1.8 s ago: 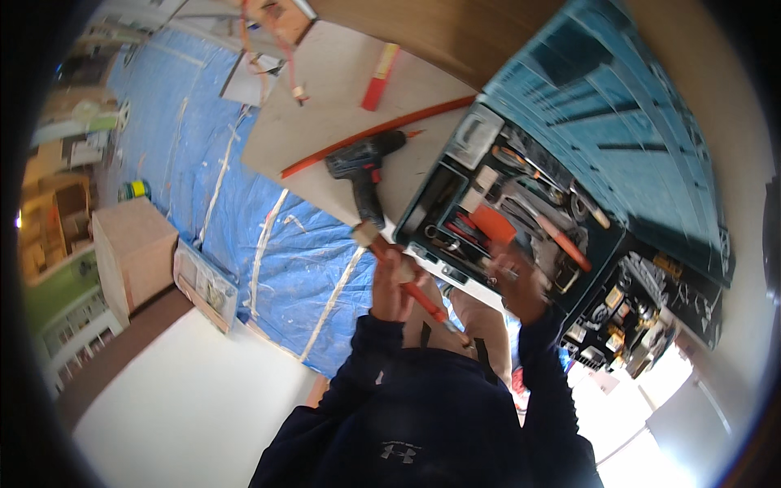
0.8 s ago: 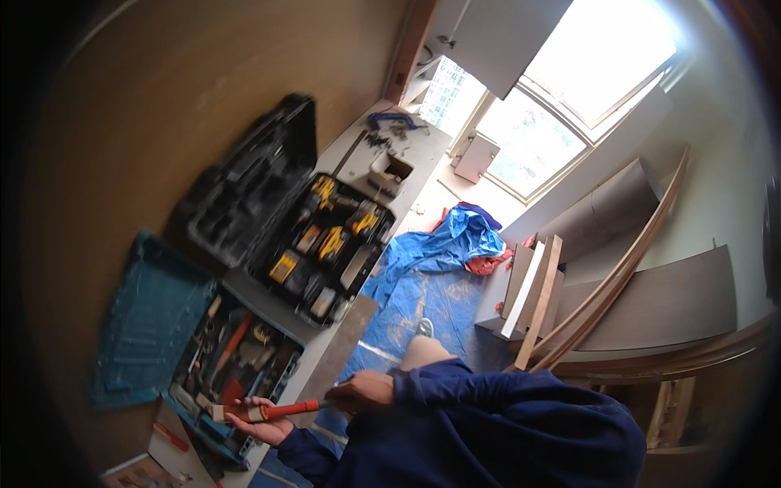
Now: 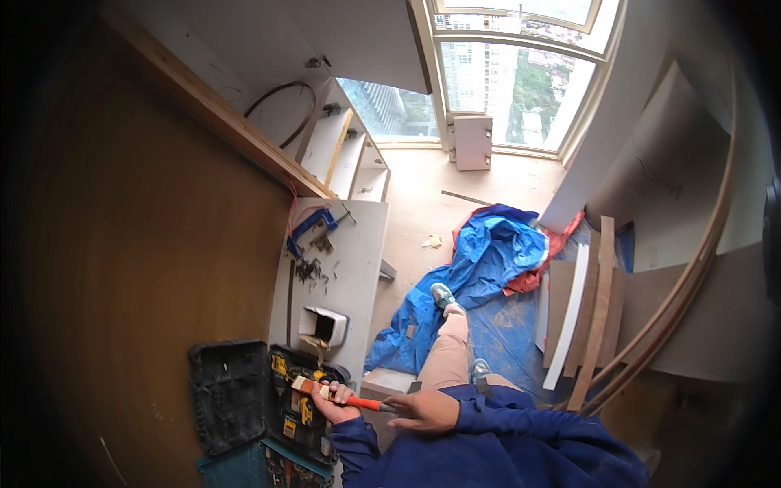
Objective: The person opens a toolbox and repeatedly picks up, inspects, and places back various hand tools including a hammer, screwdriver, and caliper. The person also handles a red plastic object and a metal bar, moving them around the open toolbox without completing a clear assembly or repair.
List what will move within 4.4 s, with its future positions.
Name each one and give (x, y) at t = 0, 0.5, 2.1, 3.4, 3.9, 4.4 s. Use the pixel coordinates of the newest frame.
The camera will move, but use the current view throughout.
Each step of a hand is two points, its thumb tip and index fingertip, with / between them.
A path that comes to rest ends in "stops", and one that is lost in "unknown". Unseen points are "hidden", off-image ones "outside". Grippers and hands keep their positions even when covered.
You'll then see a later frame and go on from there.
hammer with orange-red handle: (350, 399) (277, 312) hidden (391, 286) (435, 299) (435, 393)
left hand: (310, 383)/(323, 382) (238, 293)/(244, 290) (346, 258)/(331, 267) (386, 266)/(393, 278) (425, 282)/(435, 291) (432, 380)/(436, 390)
right hand: (392, 424)/(387, 402) (373, 212)/(374, 210) unknown

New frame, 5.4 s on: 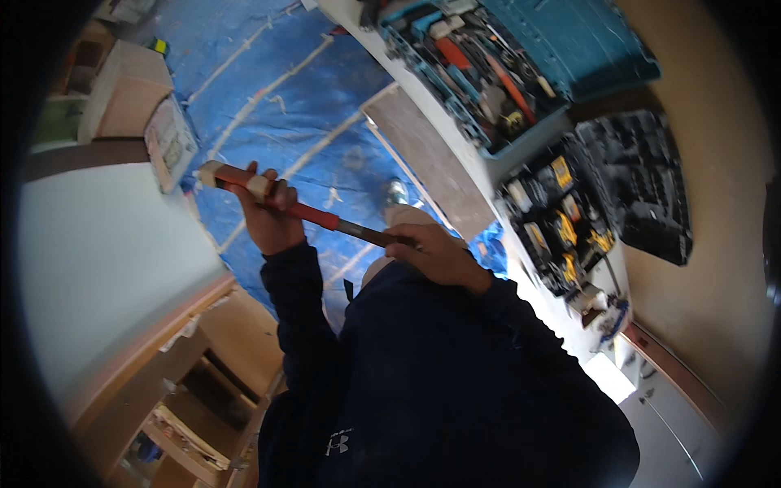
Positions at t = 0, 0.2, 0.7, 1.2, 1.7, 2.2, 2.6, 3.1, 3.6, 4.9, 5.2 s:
hammer with orange-red handle: (307, 212) (284, 146) (285, 48) (298, 18) (298, 25) (306, 25) (283, 53) (295, 57) (285, 68) (300, 77) (309, 68)
left hand: (230, 188)/(253, 164) (216, 120)/(245, 107) (262, 25)/(272, 29) outside/(299, 1) (289, 3)/(291, 8) (280, 1)/(293, 6) (285, 12)/(293, 19) (288, 13)/(297, 22) (267, 26)/(280, 34) (269, 41)/(282, 49) (276, 39)/(291, 47)
right hand: (388, 251)/(383, 240) (366, 196)/(366, 180) (304, 73)/(314, 76) (295, 38)/(299, 48) (310, 33)/(302, 49) (331, 31)/(322, 45) (364, 32)/(359, 45) (385, 55)/(411, 46) (515, 69)/(524, 67) (510, 72)/(522, 66) (507, 77)/(530, 70)

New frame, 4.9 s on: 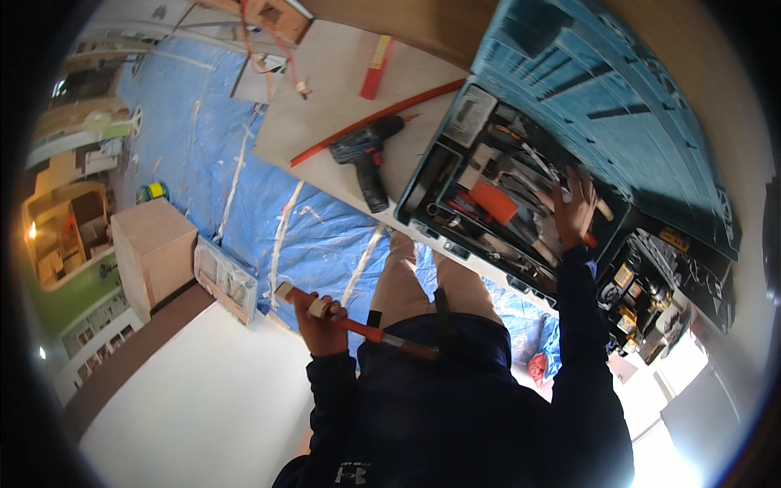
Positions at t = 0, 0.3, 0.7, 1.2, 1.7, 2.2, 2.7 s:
hammer with orange-red handle: (356, 327) (360, 317) (347, 302) (270, 258) (233, 249) (306, 282) (446, 360)
left hand: (294, 298)/(313, 295) (299, 291)/(319, 287) (287, 276)/(307, 272) (238, 234)/(249, 234) (216, 219)/(227, 220) (280, 213)/(305, 219) (443, 267)/(467, 287)
right hand: (561, 185)/(572, 169) (556, 181)/(580, 163) (562, 176)/(583, 159) (387, 268)/(396, 254) (256, 291)/(261, 275) (322, 351)/(337, 327) (426, 442)/(446, 428)

